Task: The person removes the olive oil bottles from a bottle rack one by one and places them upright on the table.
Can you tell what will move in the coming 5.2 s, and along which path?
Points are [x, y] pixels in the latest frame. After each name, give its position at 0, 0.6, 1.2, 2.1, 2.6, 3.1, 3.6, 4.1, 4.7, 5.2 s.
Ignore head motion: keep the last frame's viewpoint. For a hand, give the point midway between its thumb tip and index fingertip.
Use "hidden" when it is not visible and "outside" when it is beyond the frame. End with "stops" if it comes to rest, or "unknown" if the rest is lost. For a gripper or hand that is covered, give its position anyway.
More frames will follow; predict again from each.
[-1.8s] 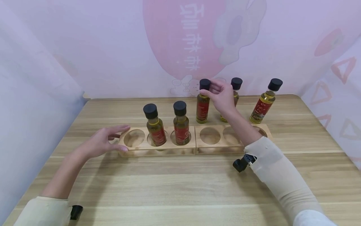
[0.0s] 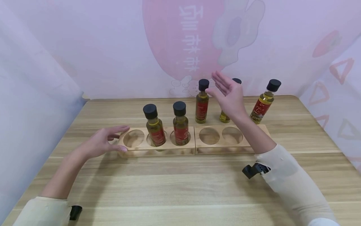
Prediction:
olive oil bottle with red label and black cap: [180, 126] [180, 126] [180, 126] [180, 126] [180, 126] [181, 125] [181, 124] [181, 124] [183, 120] [182, 118]
right hand: [204, 80] [199, 88] [191, 96] [177, 108] [170, 111] [170, 111] [170, 110] [171, 109] [173, 104] [172, 102]

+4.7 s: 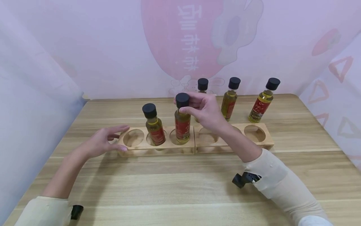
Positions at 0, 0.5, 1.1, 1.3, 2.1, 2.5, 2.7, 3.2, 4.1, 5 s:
olive oil bottle with red label and black cap: [182, 119] [182, 117] [179, 115] [180, 113] [181, 105] [181, 103] [180, 102] [179, 103] [177, 104] [177, 104]
right hand: [172, 103] [171, 101] [169, 97] [170, 95] [171, 87] [172, 86] [171, 85] [170, 87] [168, 88] [166, 87]

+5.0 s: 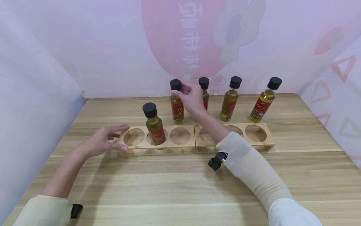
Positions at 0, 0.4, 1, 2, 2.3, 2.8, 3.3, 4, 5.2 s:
right hand: [167, 86] [166, 87] [170, 84] [169, 92] [166, 100] [158, 109] [148, 116] [145, 112] [142, 111]

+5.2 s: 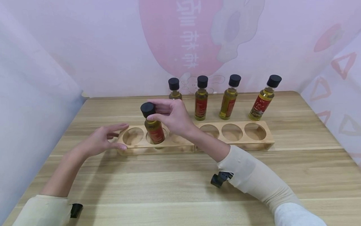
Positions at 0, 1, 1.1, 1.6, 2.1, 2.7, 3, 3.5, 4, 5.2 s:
olive oil bottle with red label and black cap: [153, 124] [151, 119] [151, 118] [151, 110] [149, 105] stops
right hand: [141, 110] [140, 98] [141, 96] [141, 90] [140, 85] [139, 82] [139, 82] [140, 84] stops

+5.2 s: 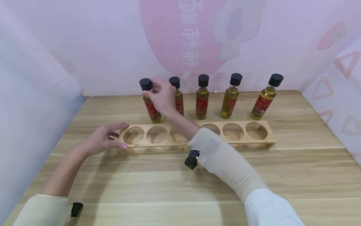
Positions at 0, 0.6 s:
right hand: [139, 85] [145, 89]

